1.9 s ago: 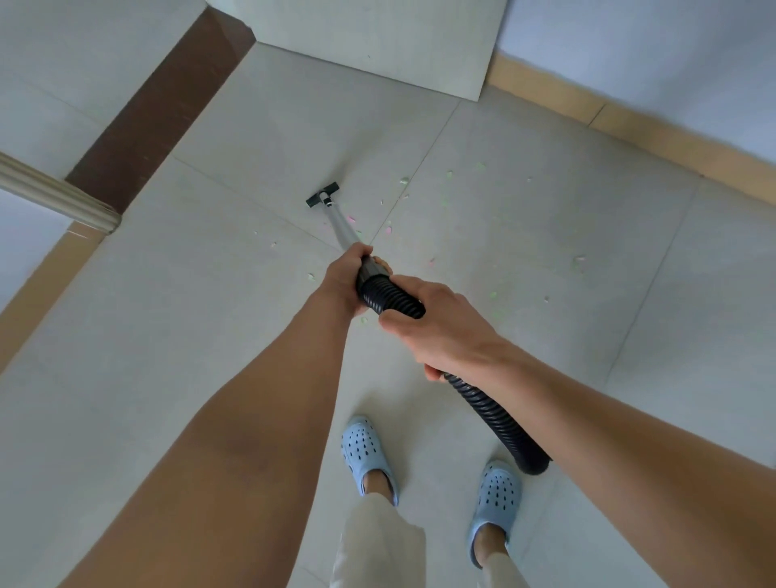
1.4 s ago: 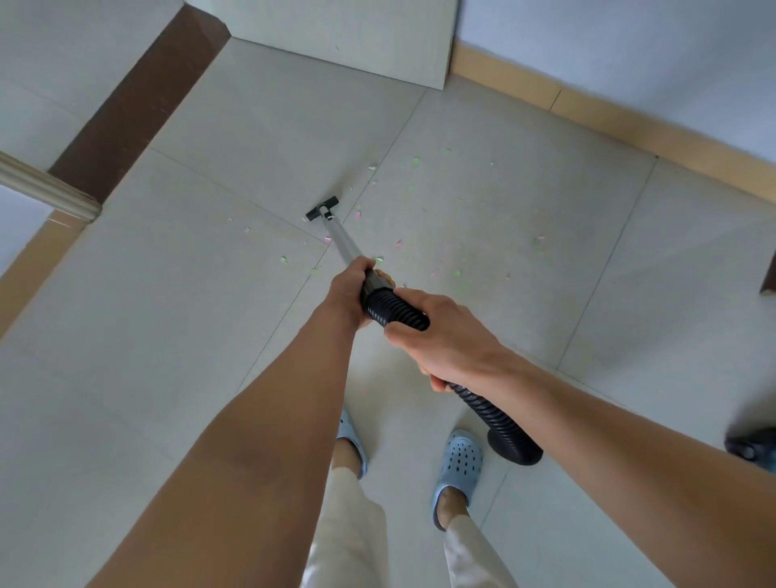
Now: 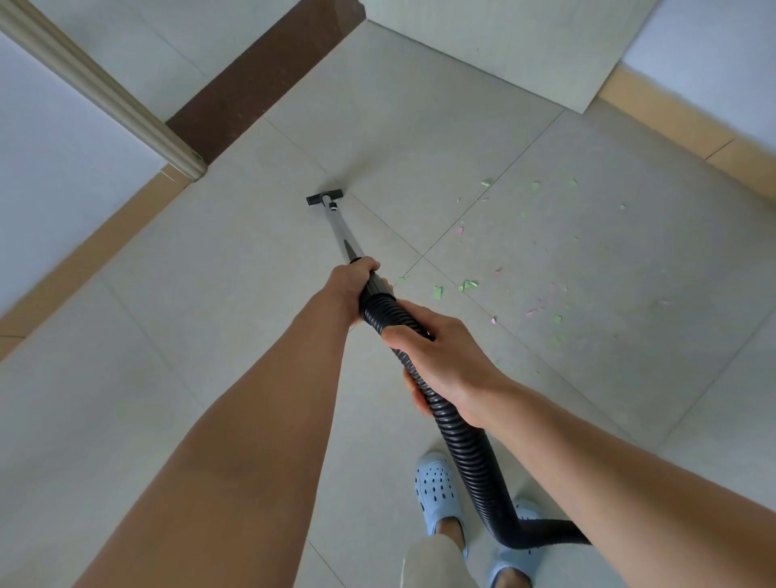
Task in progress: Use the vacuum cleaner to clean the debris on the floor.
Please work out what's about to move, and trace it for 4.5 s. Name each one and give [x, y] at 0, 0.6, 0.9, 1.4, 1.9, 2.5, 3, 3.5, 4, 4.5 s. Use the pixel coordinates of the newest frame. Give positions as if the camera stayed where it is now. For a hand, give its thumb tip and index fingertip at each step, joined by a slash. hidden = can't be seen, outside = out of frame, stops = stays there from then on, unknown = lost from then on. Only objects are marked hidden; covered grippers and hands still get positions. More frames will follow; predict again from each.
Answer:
vacuum wand with black hose and floor nozzle: [373, 291] [375, 347] [372, 390] [434, 413] [566, 476] outside outside outside outside outside
left hand: [382, 270]/[378, 276] [381, 318]/[378, 327] [374, 354]/[372, 362] [429, 373]/[422, 380] [544, 420]/[537, 426] [598, 499]/[591, 510] [588, 506]/[591, 524] [617, 526]/[614, 535] outside outside
right hand: [387, 337]/[373, 323] [402, 407]/[384, 390] [406, 455]/[382, 430] [482, 487]/[459, 466] [650, 585]/[625, 567] outside outside outside outside outside

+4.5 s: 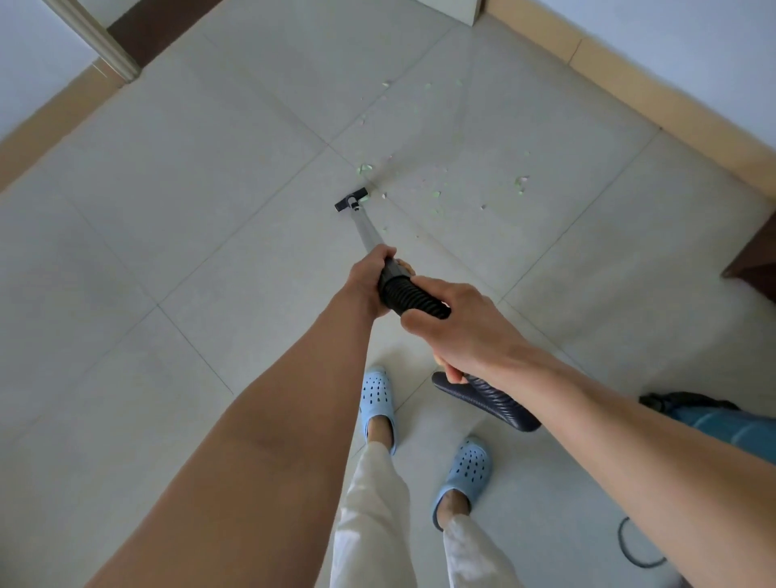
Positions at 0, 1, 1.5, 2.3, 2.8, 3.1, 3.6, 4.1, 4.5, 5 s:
vacuum wand with black hose and floor nozzle: [392, 274] [503, 375] [561, 389] [441, 151] [403, 47] [396, 45] [399, 58] [410, 82] [405, 100] [388, 89]
left hand: [402, 255]/[397, 261] [500, 341]/[498, 353] [552, 354]/[548, 363] [444, 147]/[443, 150] [412, 54]/[410, 61] [405, 52]/[403, 62] [407, 67]/[405, 77] [418, 90]/[416, 101] [412, 107]/[411, 118] [397, 95]/[394, 104]
right hand: [410, 316]/[396, 293] [553, 452]/[523, 392] [626, 471]/[592, 415] [444, 168]/[447, 146] [403, 46]/[396, 38] [395, 36]/[391, 23] [403, 50]/[394, 37] [413, 76]/[404, 58] [410, 97]/[403, 72] [393, 86]/[384, 70]

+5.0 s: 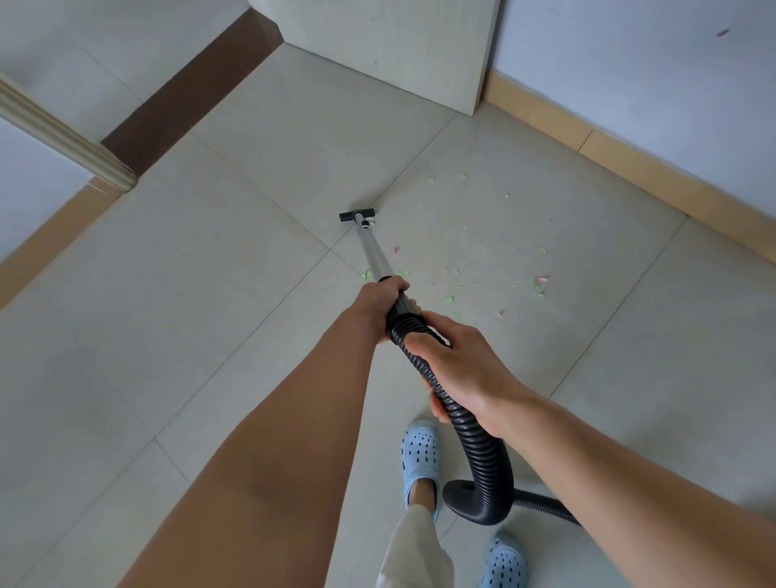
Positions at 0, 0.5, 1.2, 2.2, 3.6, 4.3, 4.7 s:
vacuum wand with black hose and floor nozzle: [401, 307] [427, 362] [487, 514] [496, 476] outside outside [580, 494]
left hand: [409, 290]/[407, 295] [432, 335]/[430, 343] [480, 460]/[479, 471] [492, 430]/[487, 433] [556, 567]/outside [617, 568]/[613, 583] [574, 451]/[572, 466]
right hand: [410, 338]/[398, 319] [443, 408]/[424, 390] outside/[495, 562] [523, 559]/[513, 539] outside outside [621, 576]/[614, 499]

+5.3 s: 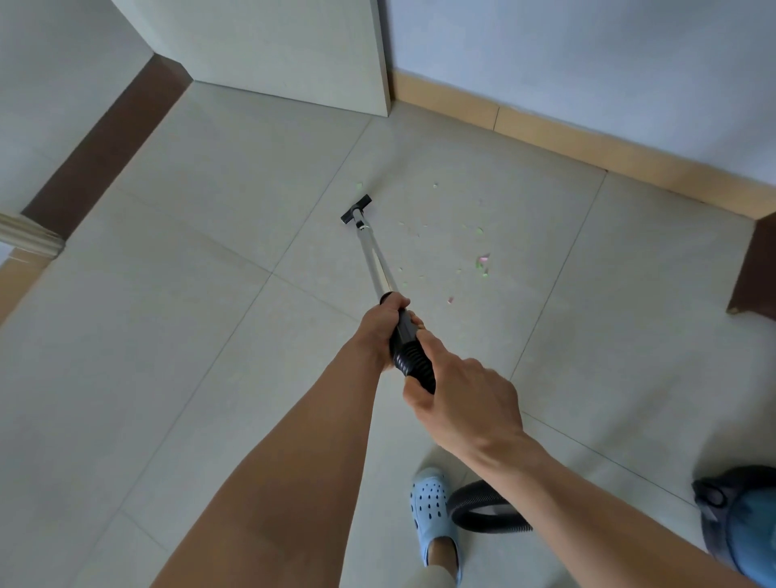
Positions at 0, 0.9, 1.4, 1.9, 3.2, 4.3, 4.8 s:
vacuum wand with black hose and floor nozzle: [404, 327] [430, 266] [478, 311] [516, 313] [580, 334] [589, 478] [626, 580]
left hand: [413, 308]/[410, 314] [439, 253]/[436, 259] [481, 294]/[478, 301] [516, 295]/[510, 302] [581, 313]/[567, 320] [587, 437]/[567, 435] [621, 523]/[607, 522]
right hand: [414, 363]/[424, 313] [436, 293]/[443, 257] [490, 348]/[496, 305] [533, 350]/[537, 308] [601, 379]/[589, 352] [622, 567]/[602, 538] outside

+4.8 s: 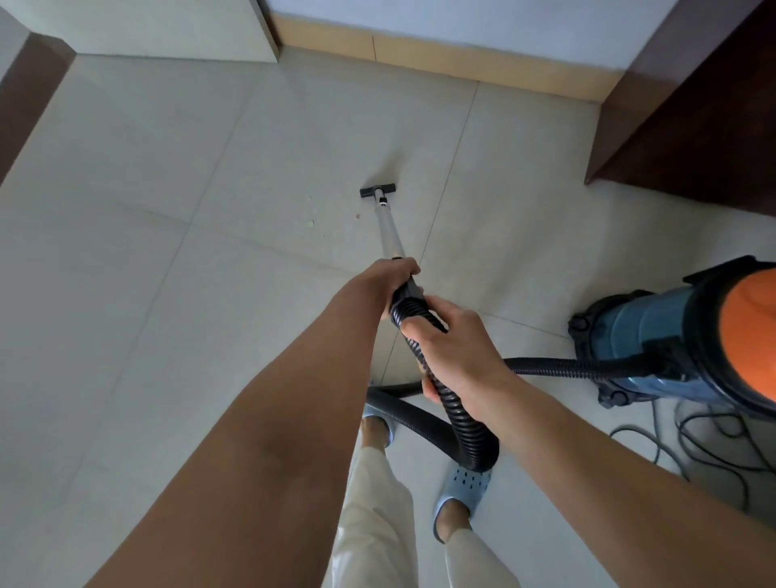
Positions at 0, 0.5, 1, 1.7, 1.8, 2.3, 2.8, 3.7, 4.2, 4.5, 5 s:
vacuum wand with black hose and floor nozzle: [406, 292] [416, 341] [388, 297] [335, 137] [326, 134] [288, 173] [278, 221] [247, 201] [286, 282] [309, 332] [289, 308]
left hand: [418, 274]/[415, 281] [425, 315]/[421, 323] [400, 275]/[394, 286] [353, 131]/[350, 144] [344, 128]/[342, 142] [312, 168]/[308, 178] [303, 210]/[300, 220] [274, 190]/[269, 203] [307, 263]/[304, 276] [328, 307]/[327, 317] [311, 285]/[311, 293]
right hand: [406, 324]/[396, 314] [423, 383]/[408, 372] [390, 330]/[378, 313] [323, 143]/[319, 140] [313, 140]/[309, 138] [269, 183]/[268, 173] [257, 236]/[254, 223] [224, 213]/[223, 208] [272, 309]/[264, 301] [298, 372]/[286, 355] [273, 344]/[262, 333]

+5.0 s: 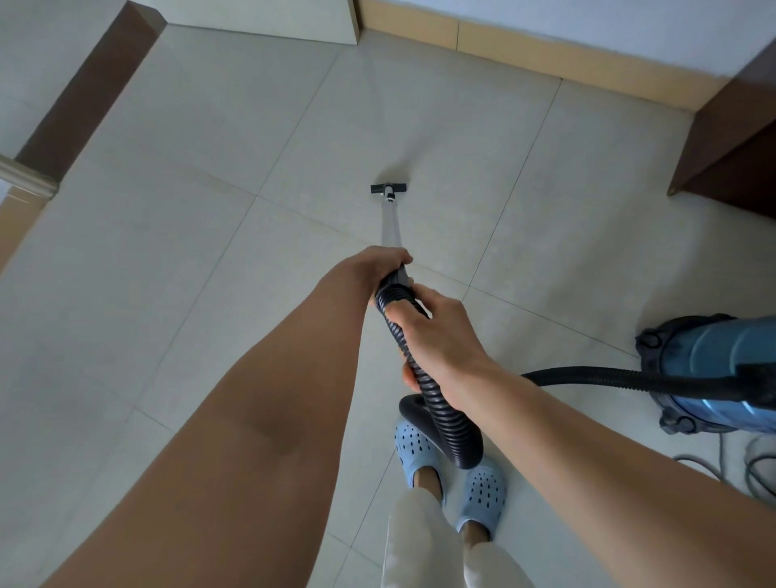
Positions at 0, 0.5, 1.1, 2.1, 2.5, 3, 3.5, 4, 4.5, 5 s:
vacuum wand with black hose and floor nozzle: [395, 280] [344, 252] [413, 374] [467, 375] [441, 320] [479, 445] outside outside [366, 483] [392, 381]
left hand: [410, 261]/[406, 271] [360, 236]/[358, 248] [424, 343]/[422, 356] [472, 343]/[470, 353] [449, 295]/[445, 306] [482, 403]/[477, 413] [527, 537]/[522, 544] [466, 562]/[466, 567] [375, 431]/[377, 445] [403, 351]/[402, 362]
right hand: [391, 312]/[379, 300] [336, 277]/[328, 261] [422, 424]/[412, 403] [485, 425]/[479, 406] [449, 352]/[441, 342] [498, 515]/[482, 495] outside outside [377, 562]/[359, 532] [410, 427]/[394, 402]

